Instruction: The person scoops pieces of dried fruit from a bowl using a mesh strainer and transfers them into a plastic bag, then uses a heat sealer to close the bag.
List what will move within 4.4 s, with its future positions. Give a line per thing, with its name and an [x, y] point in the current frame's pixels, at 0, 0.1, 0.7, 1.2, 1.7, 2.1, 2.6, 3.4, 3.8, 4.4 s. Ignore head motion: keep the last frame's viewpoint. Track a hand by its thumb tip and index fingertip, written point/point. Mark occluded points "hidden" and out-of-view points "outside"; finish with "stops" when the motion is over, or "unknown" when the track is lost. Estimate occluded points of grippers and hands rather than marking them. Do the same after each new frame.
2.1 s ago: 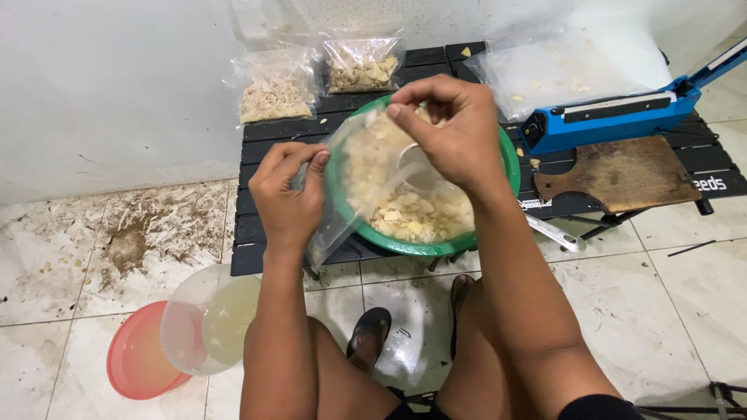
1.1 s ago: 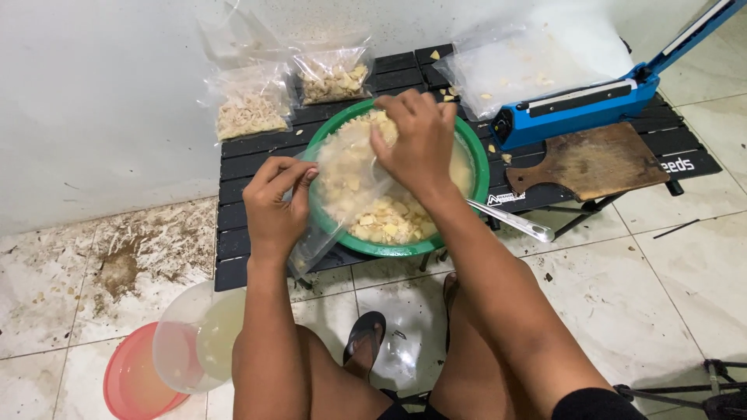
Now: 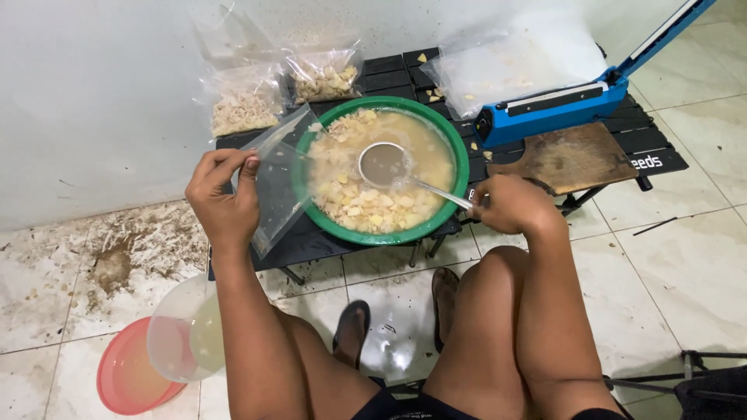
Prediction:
clear plastic bag: [281, 181] [274, 177] [271, 175] [274, 171] [265, 176] [272, 173] stops
metal mesh strainer: [432, 188] [428, 174] [392, 127] [373, 129] [403, 116] [404, 130] [407, 142] [416, 143] stops
left hand: [249, 148]/[256, 149] [241, 149]/[247, 148] [236, 144]/[241, 144] [248, 147]/[249, 143] [232, 152]/[231, 150] [236, 150]/[237, 149] [236, 149]/[238, 148] [239, 150]/[240, 149] stops
right hand: [469, 208]/[472, 207] [474, 191]/[472, 188] [477, 148]/[468, 146] [467, 156]/[465, 151] [486, 144]/[486, 142] [481, 137]/[477, 143] [477, 140]/[474, 146] [486, 138]/[482, 146] stops

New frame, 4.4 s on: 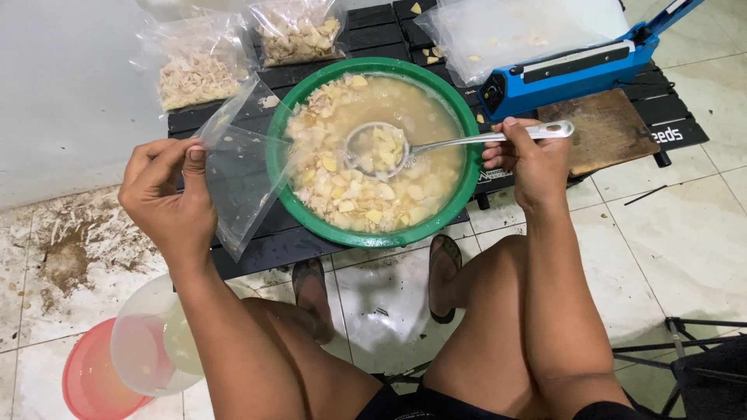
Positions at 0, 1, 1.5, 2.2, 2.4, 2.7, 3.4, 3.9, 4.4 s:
metal mesh strainer: [453, 141] [454, 139] [450, 140] [451, 140] [454, 140] [464, 135] [445, 136] [455, 128] [456, 109]
scoop of yellow fruit pieces: [379, 150] [380, 145] [378, 148] [378, 145] [380, 148] [386, 144] [372, 138] [377, 127] [377, 90]
right hand: [508, 119]/[501, 128] [506, 119]/[500, 127] [504, 118]/[498, 128] [506, 118]/[498, 128] [507, 119]/[500, 129] [519, 116]/[512, 126] [498, 117]/[491, 125] [518, 111]/[510, 117] [535, 115]/[519, 113]

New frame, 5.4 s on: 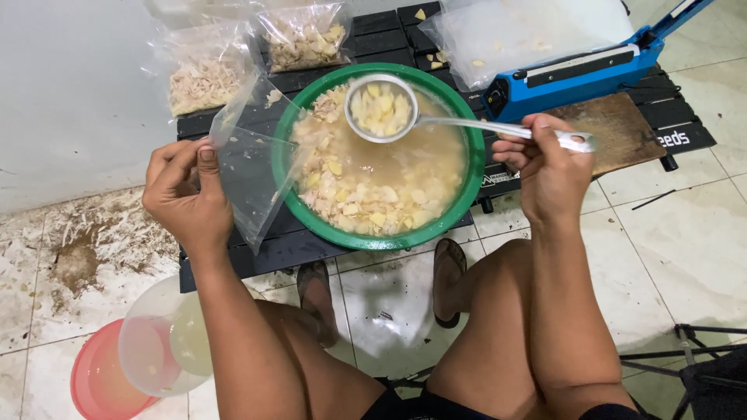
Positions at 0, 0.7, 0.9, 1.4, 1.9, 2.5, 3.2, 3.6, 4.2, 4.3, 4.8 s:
metal mesh strainer: [460, 121] [459, 117] [461, 121] [464, 126] [461, 122] [459, 125] [467, 127] [462, 123] [470, 110] [471, 116] [463, 120]
scoop of yellow fruit pieces: [381, 110] [378, 102] [380, 109] [383, 118] [377, 109] [377, 116] [388, 120] [381, 114] [389, 90] [389, 100] [381, 106]
right hand: [542, 121]/[529, 119] [544, 119]/[531, 119] [544, 120]/[531, 119] [545, 120]/[532, 119] [545, 119]/[533, 119] [544, 120]/[532, 121] [543, 119]/[530, 119] [544, 119]/[531, 119] [561, 120]/[548, 118] [558, 120]/[545, 118] [549, 121]/[537, 118]

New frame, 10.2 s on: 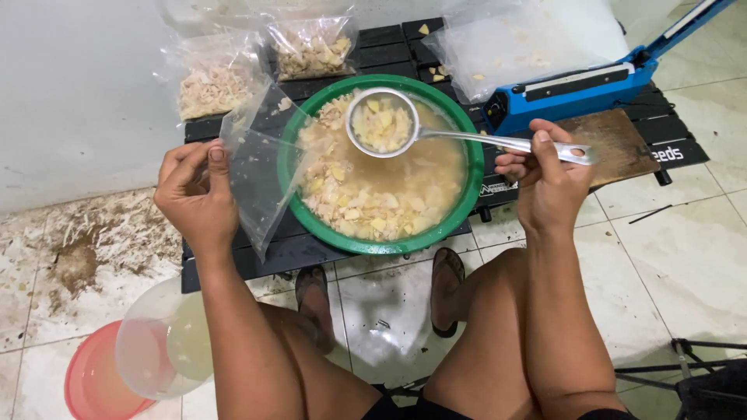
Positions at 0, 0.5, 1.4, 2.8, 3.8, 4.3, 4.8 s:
scoop of yellow fruit pieces: [382, 125] [382, 128] [380, 131] [379, 112] [383, 127] [378, 115] [385, 109]

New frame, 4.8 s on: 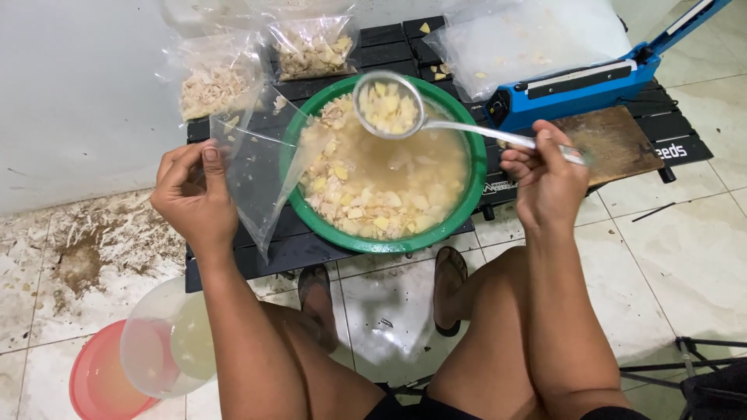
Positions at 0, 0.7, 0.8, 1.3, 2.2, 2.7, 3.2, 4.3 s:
clear plastic bag: [259, 167] [260, 167] [261, 164] [263, 166] [263, 165] [242, 181] [234, 182] [212, 190]
metal mesh strainer: [463, 127] [465, 128] [467, 132] [470, 130] [463, 117] [322, 116] [269, 182] [264, 205]
scoop of yellow fruit pieces: [388, 107] [384, 107] [389, 119] [390, 113] [374, 97] [211, 126] [171, 185] [217, 220]
left hand: [206, 145]/[214, 140] [207, 145]/[215, 140] [209, 144]/[216, 139] [209, 143]/[215, 140] [216, 142]/[218, 140] [191, 152]/[196, 147] [191, 160]/[191, 141] [159, 157]/[179, 150]
right hand: [544, 135]/[538, 126] [549, 134]/[542, 123] [546, 134]/[541, 123] [554, 133]/[548, 123] [563, 125]/[553, 117] [395, 98]/[390, 88] [306, 190]/[298, 174] [332, 210]/[304, 231]

